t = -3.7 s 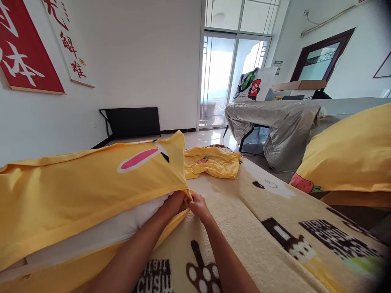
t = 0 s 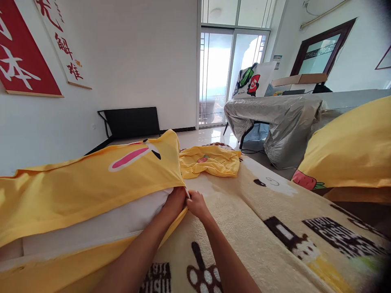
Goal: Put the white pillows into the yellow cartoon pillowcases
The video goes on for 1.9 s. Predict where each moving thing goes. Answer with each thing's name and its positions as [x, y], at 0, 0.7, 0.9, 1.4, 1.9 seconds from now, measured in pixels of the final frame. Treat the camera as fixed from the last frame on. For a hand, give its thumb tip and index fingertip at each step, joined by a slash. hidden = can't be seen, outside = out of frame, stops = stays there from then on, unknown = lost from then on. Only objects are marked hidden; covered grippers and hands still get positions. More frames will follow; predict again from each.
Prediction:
yellow rabbit-print pillowcase: [92, 187] [82, 190] stops
white pillow: [98, 230] [91, 222] stops
left hand: [186, 195]/[189, 193] [155, 229]/[151, 244] [155, 232]/[152, 247] stops
right hand: [189, 200]/[186, 203] [185, 199]/[179, 197] [185, 199]/[181, 200] stops

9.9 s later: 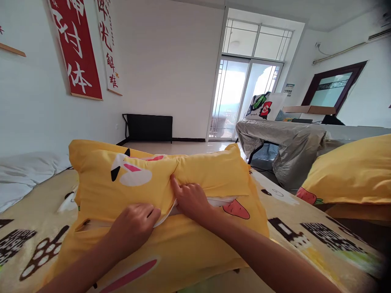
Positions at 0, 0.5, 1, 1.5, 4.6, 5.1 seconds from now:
yellow rabbit-print pillowcase: [165, 208] [170, 209] [174, 210] [171, 206] [117, 217] [119, 222]
white pillow: [171, 212] hidden hidden hidden [151, 246] [169, 251]
left hand: [145, 213]/[151, 223] [137, 202]/[144, 207] [130, 186]/[125, 191] [102, 160]/[99, 170] unknown
right hand: [180, 196]/[173, 174] [199, 186]/[193, 181] [215, 182]/[219, 178] [234, 161]/[228, 160] [200, 203]/[195, 204] [206, 208]/[197, 205]

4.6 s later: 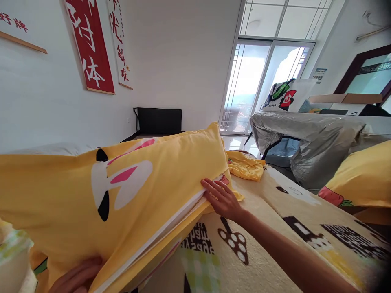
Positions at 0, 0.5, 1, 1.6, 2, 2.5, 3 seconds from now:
yellow rabbit-print pillowcase: [131, 203] [134, 208] [164, 186] [177, 174] [174, 174] [172, 181] [166, 166]
white pillow: [162, 232] [179, 238] [171, 219] [177, 200] [176, 199] [168, 213] [163, 177]
right hand: [210, 196]/[205, 197] [216, 201]/[208, 198] [226, 214]/[222, 218] [213, 202]/[207, 202] [212, 199]/[206, 198] [197, 212]/[202, 202] [207, 173]/[203, 176]

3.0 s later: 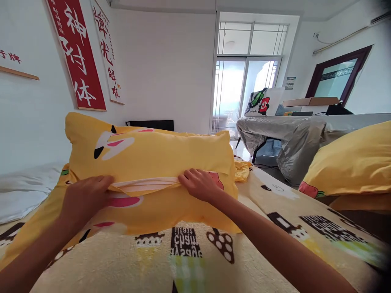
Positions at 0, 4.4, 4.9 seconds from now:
yellow rabbit-print pillowcase: [150, 175] [167, 199] [160, 210]
white pillow: [147, 186] [166, 208] [160, 202]
right hand: [187, 178]/[184, 181] [207, 193]/[201, 192] [199, 195]/[194, 192]

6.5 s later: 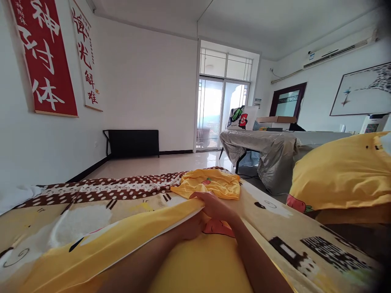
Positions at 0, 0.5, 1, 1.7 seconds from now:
yellow rabbit-print pillowcase: [150, 232] [164, 250] [167, 252] [166, 254]
right hand: [205, 207]/[191, 199] [210, 202]/[202, 197] [208, 205]/[201, 198] [213, 204]/[205, 197]

